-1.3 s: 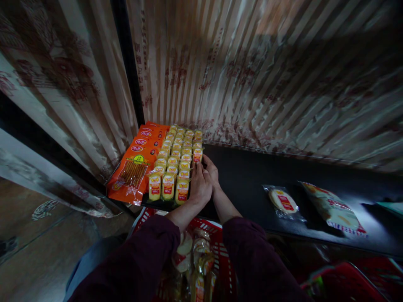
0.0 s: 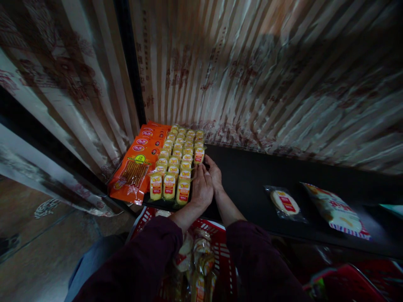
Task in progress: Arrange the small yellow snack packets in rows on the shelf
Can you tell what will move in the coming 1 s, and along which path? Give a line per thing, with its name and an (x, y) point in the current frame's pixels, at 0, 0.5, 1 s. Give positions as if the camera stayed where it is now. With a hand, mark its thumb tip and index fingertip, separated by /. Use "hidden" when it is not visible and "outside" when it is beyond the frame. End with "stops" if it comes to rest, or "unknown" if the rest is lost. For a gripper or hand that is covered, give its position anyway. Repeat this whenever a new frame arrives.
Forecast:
left hand: (206, 172)/(202, 164) (208, 183)/(204, 174) (211, 210)/(211, 198)
right hand: (202, 165)/(203, 155) (204, 173)/(204, 165) (209, 199)/(200, 189)

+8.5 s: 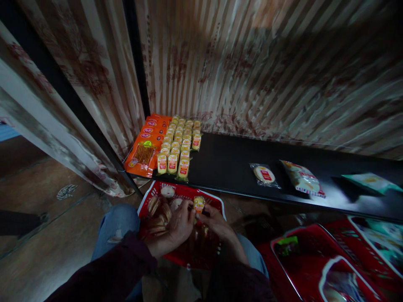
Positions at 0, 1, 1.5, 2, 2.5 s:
small yellow snack packet with red label: (199, 206) (205, 171) (203, 163) (202, 156) (200, 148)
left hand: (191, 211)/(193, 206) (198, 190)/(201, 175) (201, 178)/(201, 170) (203, 167)/(200, 160) (203, 159)/(200, 153)
right hand: (194, 214)/(192, 207) (204, 176)/(204, 172) (202, 168)/(202, 166) (202, 160)/(201, 159) (200, 152)/(200, 151)

